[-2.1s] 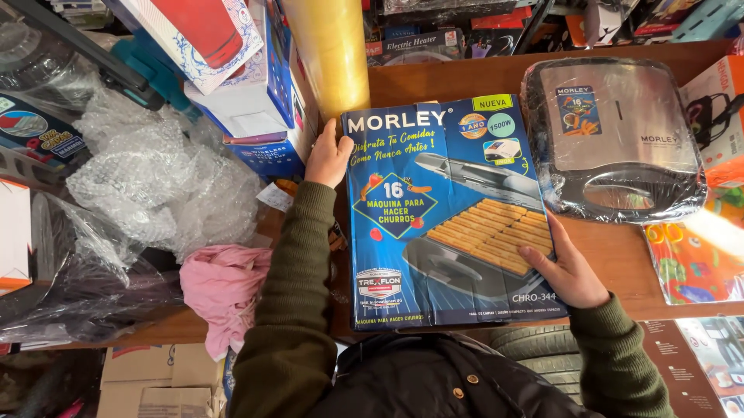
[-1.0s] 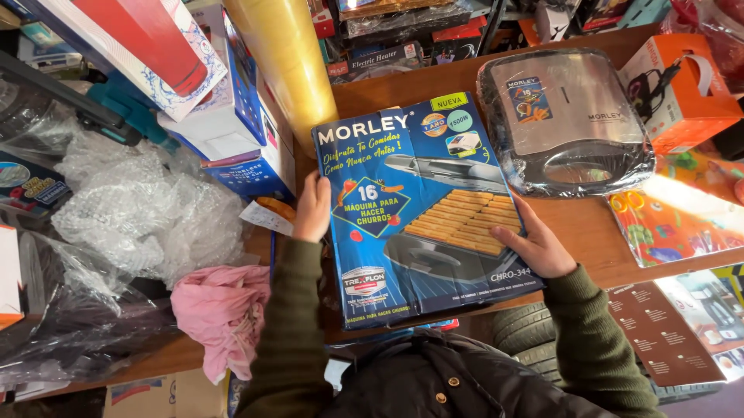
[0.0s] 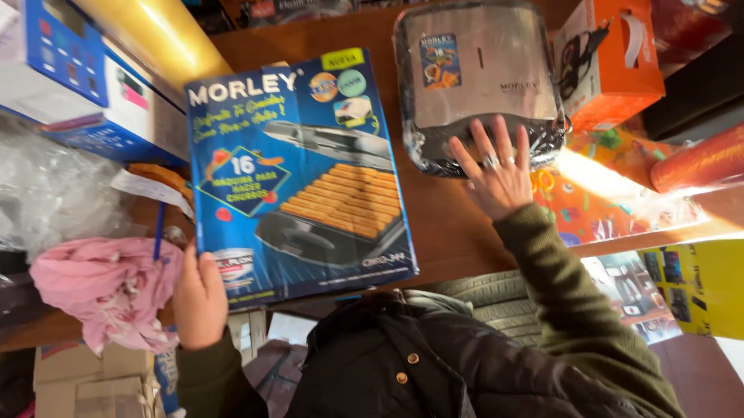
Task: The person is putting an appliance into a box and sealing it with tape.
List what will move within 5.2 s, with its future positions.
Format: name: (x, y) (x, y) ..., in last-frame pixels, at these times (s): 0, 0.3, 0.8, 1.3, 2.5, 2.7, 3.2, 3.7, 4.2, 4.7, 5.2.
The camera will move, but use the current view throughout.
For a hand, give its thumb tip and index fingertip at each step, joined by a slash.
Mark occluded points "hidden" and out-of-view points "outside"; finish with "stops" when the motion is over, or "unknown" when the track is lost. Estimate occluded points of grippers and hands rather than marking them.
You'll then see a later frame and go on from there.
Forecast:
blue Morley churro maker box: (299, 176) (297, 178) (301, 180) (309, 185) (310, 200) (310, 198) (315, 195) (308, 191) (321, 190) (330, 192) (357, 177)
plastic-wrapped silver churro maker: (479, 87) (488, 82) (491, 66) (478, 86) stops
left hand: (208, 257)/(201, 239) (204, 257)/(199, 242) (206, 261)/(200, 244) (216, 265)/(213, 237) (247, 194)/(208, 148) (237, 165)/(202, 127) (245, 143)/(204, 104) (255, 223)/(218, 180) (229, 267)/(229, 229) (236, 246)/(255, 234) (257, 234)/(284, 241)
right hand: (468, 180)/(453, 141) (481, 146)/(458, 127) (487, 132)/(466, 111) (451, 196)/(468, 145) (368, 213)/(375, 154) (352, 170)/(363, 111) (331, 126)/(354, 69) (358, 216)/(368, 156) (444, 245)/(423, 218) (444, 217)/(416, 231) (457, 272)/(454, 202)

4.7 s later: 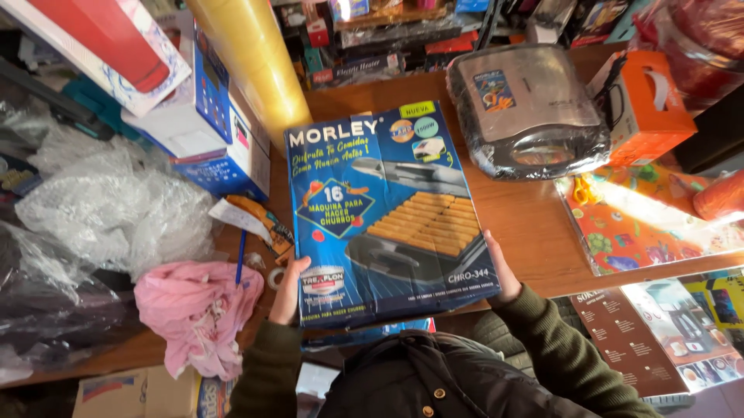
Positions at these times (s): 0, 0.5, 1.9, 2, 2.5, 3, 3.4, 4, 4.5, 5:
blue Morley churro maker box: (387, 211) (427, 186) (421, 145) (424, 144) (436, 133) (359, 130) (354, 169) (368, 176) (364, 173) (369, 180)
left hand: (305, 258)/(317, 250) (319, 251)/(342, 259) (370, 254)/(357, 192) (397, 276)/(363, 192) (399, 275)/(346, 197) (383, 247)/(349, 199) (392, 247)/(350, 193) (389, 232)/(359, 199) (387, 232)/(347, 182) (391, 206)/(339, 161)
right hand: (492, 234)/(465, 248) (525, 256)/(512, 203) (440, 250)/(467, 184) (441, 250)/(469, 186) (421, 255)/(449, 192) (385, 228)/(408, 173) (388, 237)/(445, 163) (386, 233)/(410, 197) (393, 227)/(427, 179) (404, 215)/(470, 147)

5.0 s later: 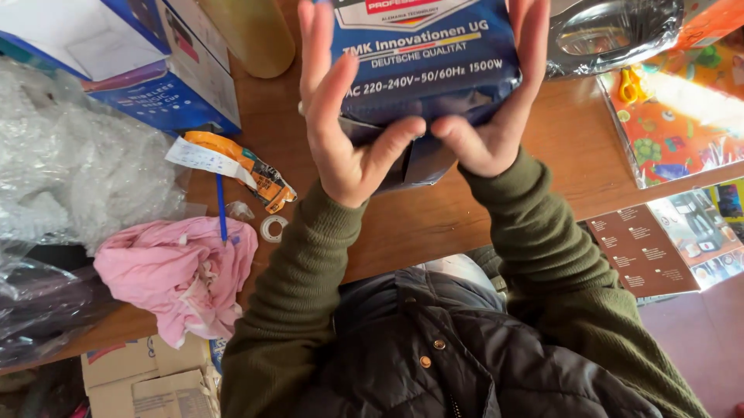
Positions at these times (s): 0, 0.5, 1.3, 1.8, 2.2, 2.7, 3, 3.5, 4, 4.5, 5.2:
blue Morley churro maker box: (421, 75) (425, 79) (406, 87) stops
small clear tape roll: (274, 229) (274, 229) (277, 217) (405, 226) (417, 218) (417, 227) (412, 220) (410, 216) (429, 212) (418, 215) (431, 211)
left hand: (424, 121)/(351, 52) (382, 191)/(352, 152) (295, 222)/(232, 196) (401, 235)/(384, 211) (419, 246)/(393, 197) (417, 257)/(403, 205) (411, 244)/(398, 200) (407, 234)/(392, 194) (423, 231)/(416, 191) (406, 226)/(411, 200) (416, 220)/(418, 191)
right hand: (435, 133)/(538, 20) (423, 182)/(445, 137) (455, 197)/(512, 145) (420, 242)/(407, 215) (427, 234)/(424, 214) (426, 256)/(428, 199) (423, 241)/(431, 207) (431, 234)/(429, 229) (441, 231)/(449, 199) (419, 227)/(431, 207) (449, 219)/(453, 204)

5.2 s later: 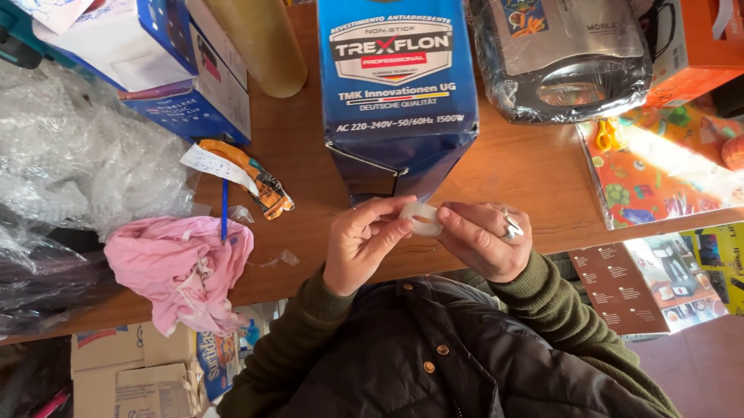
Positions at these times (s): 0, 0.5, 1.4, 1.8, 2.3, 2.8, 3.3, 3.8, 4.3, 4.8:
small clear tape roll: (422, 218) (457, 220) (456, 226) (451, 225) (443, 225) (439, 229) (445, 237) (451, 231) (431, 229) (446, 232)
left hand: (408, 225)/(411, 199) (442, 227)/(448, 200) (443, 228)/(452, 204) (440, 224)/(448, 199) (426, 231)/(429, 207) (459, 244)/(438, 229) (438, 246)/(441, 240) (428, 242)/(447, 229) (444, 242)/(441, 217) (432, 244)/(439, 237)
right hand: (439, 227)/(442, 211) (465, 232)/(487, 240) (458, 242)/(463, 267) (459, 241)/(460, 269) (452, 253)/(464, 212) (463, 235)/(453, 213) (456, 234)/(452, 215) (460, 231)/(457, 209) (451, 232)/(448, 212) (453, 232)/(452, 213)

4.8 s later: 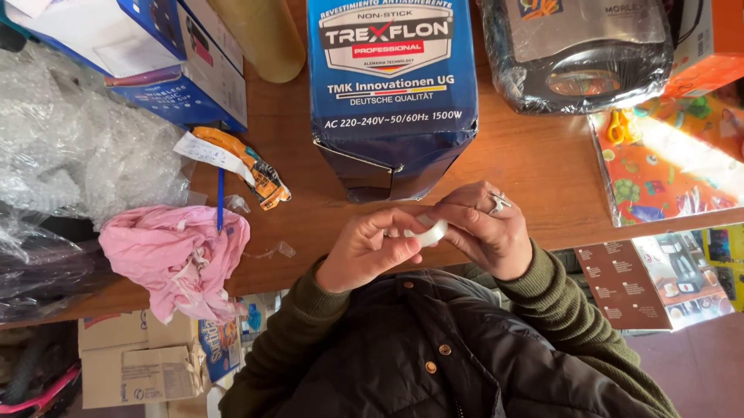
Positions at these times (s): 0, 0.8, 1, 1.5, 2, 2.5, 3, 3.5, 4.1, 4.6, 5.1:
small clear tape roll: (428, 232) (428, 232) (431, 237) (433, 235) (422, 240) (417, 237) (456, 237) (423, 232) (389, 225) (429, 235) (434, 233)
left hand: (413, 244)/(421, 237) (410, 240)/(421, 236) (412, 246)/(424, 241) (416, 248)/(429, 243) (405, 245)/(406, 240) (417, 236)/(408, 233) (439, 238)/(446, 234) (415, 236)/(413, 230) (410, 245)/(385, 198) (447, 258)/(430, 204) (442, 252)/(438, 200)
right hand: (436, 232)/(434, 213) (434, 243)/(436, 215) (438, 246)/(436, 223) (439, 244)/(437, 221) (426, 249)/(423, 222) (426, 240)/(422, 220) (458, 242)/(467, 220) (421, 237)/(431, 218) (408, 246)/(415, 228) (434, 263)/(475, 260) (439, 269)/(453, 247)

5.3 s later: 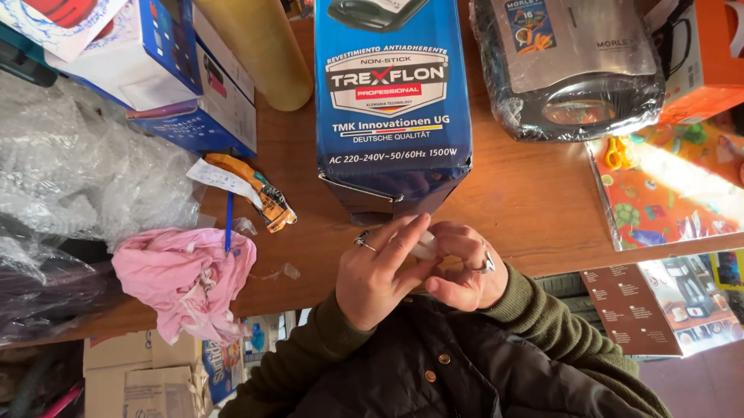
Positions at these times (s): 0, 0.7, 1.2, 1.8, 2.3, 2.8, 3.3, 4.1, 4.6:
left hand: (434, 264)/(427, 213) (436, 254)/(427, 214) (433, 254)/(419, 212) (436, 252)/(425, 215) (431, 252)/(425, 219) (429, 255)/(419, 219) (430, 254)/(415, 219) (430, 266)/(411, 213) (425, 260)/(417, 228)
right hand: (431, 284)/(439, 249) (424, 278)/(428, 289) (419, 264)/(433, 310) (413, 262)/(426, 314) (413, 255)/(414, 308) (406, 256)/(403, 305) (407, 259)/(404, 303) (421, 272)/(438, 240) (439, 255)/(438, 242)

